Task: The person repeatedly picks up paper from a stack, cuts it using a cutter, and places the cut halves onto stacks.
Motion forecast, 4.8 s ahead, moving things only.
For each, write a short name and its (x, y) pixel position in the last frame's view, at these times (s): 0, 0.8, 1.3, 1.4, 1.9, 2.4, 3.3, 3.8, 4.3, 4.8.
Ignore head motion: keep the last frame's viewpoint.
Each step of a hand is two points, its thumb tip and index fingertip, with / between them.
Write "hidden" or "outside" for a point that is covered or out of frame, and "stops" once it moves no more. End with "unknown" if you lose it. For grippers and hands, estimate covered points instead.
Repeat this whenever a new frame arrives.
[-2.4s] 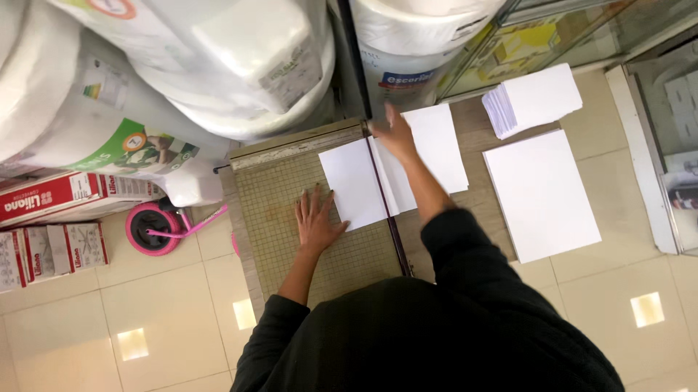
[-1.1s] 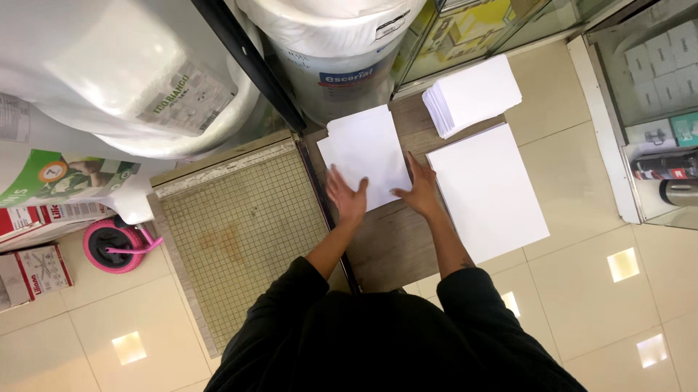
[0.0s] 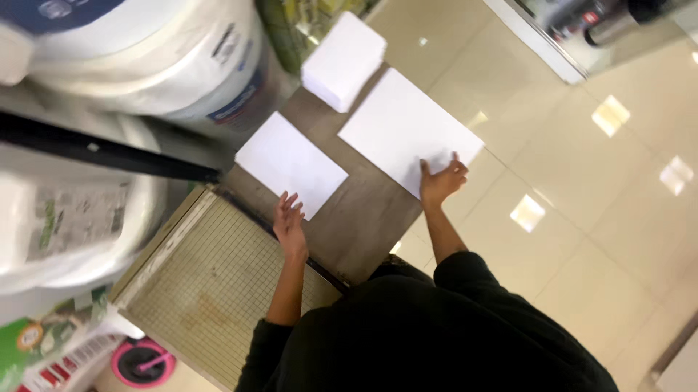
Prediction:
white paper sheet: (409, 133) (416, 138) (414, 142) (414, 143) (418, 143) (427, 144) (417, 155) (337, 202) (340, 198) (314, 217)
left hand: (296, 205)/(284, 192) (324, 230)/(321, 218) (322, 235)/(319, 223) (321, 236)/(318, 224) (321, 239)/(318, 227) (327, 237)/(324, 225) (299, 274)/(297, 263) (245, 338)/(243, 325) (232, 355)/(230, 343) (235, 342)/(232, 330)
right hand: (418, 164)/(450, 154) (443, 176)/(456, 179) (443, 181)/(455, 180) (444, 182)/(455, 180) (447, 185)/(459, 180) (454, 184)/(464, 185) (451, 200)/(449, 202) (393, 225)/(392, 228) (397, 222)/(397, 223) (374, 215)/(374, 220)

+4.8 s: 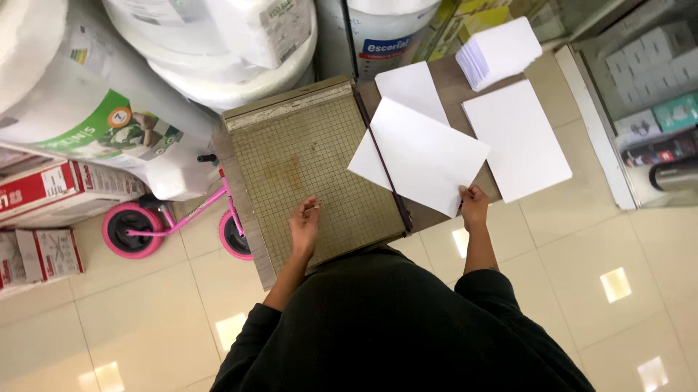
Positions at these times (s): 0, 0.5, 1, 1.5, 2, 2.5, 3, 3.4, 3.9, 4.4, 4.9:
white paper sheet: (419, 156) (392, 135) (380, 129) (377, 132) (376, 132) (374, 131) (375, 131) (375, 131) (376, 131) (375, 128) (363, 127)
left hand: (316, 206)/(316, 197) (335, 199)/(329, 187) (335, 165)/(320, 138) (332, 170)/(315, 136) (331, 171)/(317, 137) (330, 170)/(317, 135) (333, 169)/(319, 134) (333, 170)/(319, 134) (335, 170)/(319, 133) (334, 163)/(318, 127) (331, 164)/(315, 127)
right hand: (462, 185)/(460, 189) (446, 129)/(444, 129) (431, 116)/(428, 119) (428, 118)/(425, 120) (427, 116)/(425, 118) (425, 115)/(422, 117) (427, 115)/(424, 118) (426, 114)/(424, 117) (425, 116)/(424, 116) (427, 106)/(429, 104) outside

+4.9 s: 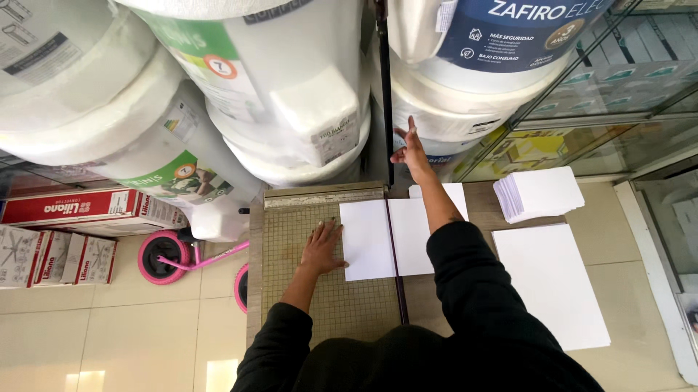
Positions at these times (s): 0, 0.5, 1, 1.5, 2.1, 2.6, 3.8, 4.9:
black paper cutter blade arm: (386, 93) (401, 106) (419, 289) (414, 340) (413, 288) (420, 320) (390, 140) (396, 115)
white paper sheet: (387, 238) (394, 238) (385, 245) (392, 247) (378, 247) (376, 243) (371, 237) (441, 222)
white half sheet of paper: hidden hidden hidden hidden (427, 242) (427, 242) (427, 242) (408, 218)
left hand: (347, 266)/(342, 227) (351, 264)/(346, 226) (356, 266)/(351, 228) (356, 268)/(351, 229) (353, 269)/(348, 229) (353, 265)/(347, 227) (352, 266)/(345, 227) (443, 257)/(412, 229)
right hand: (412, 126)/(410, 118) (423, 152)/(402, 153) (464, 250)/(415, 241) (420, 387)/(425, 355) outside (411, 319)/(435, 306) (408, 140)/(396, 132) (455, 231)/(476, 227)

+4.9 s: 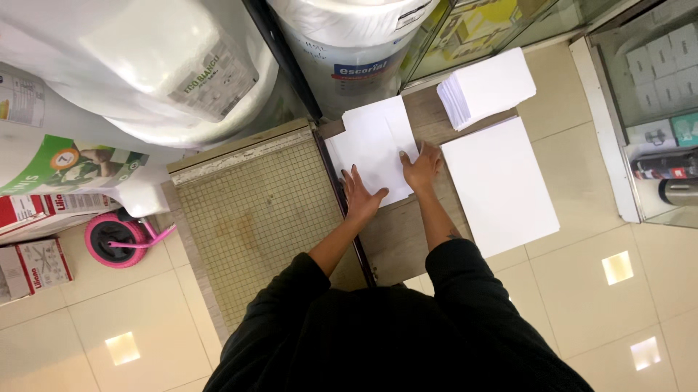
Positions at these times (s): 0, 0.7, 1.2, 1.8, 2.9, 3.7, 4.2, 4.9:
white paper sheet: (380, 152) (379, 147) (380, 142) (375, 146) (364, 121) stops
white paper sheet: (501, 187) (501, 187) (501, 187) (501, 187) (501, 187) (496, 185) (493, 195) (409, 165)
left hand: (389, 189)/(353, 163) (364, 121)/(344, 100) (378, 106)/(356, 93) (381, 106)/(362, 103) (481, 165)/(477, 134) (475, 165)/(475, 138) (430, 163)/(430, 149) (272, 251)/(263, 238)
right hand: (400, 153)/(423, 142) (405, 198)/(421, 156) (404, 179)/(422, 155) (407, 182)/(423, 160) (501, 230)/(531, 243) (506, 243)/(508, 245) (495, 253)/(500, 247) (438, 218)/(439, 212)

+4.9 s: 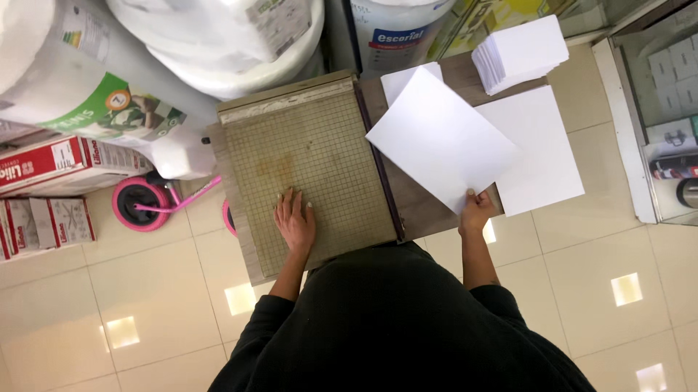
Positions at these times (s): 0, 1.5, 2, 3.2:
white paper sheet: (442, 139) (446, 130) (450, 128) (375, 132)
right hand: (470, 188)/(471, 182) (477, 172)/(477, 170) (485, 172)/(483, 170) (426, 136)/(425, 129)

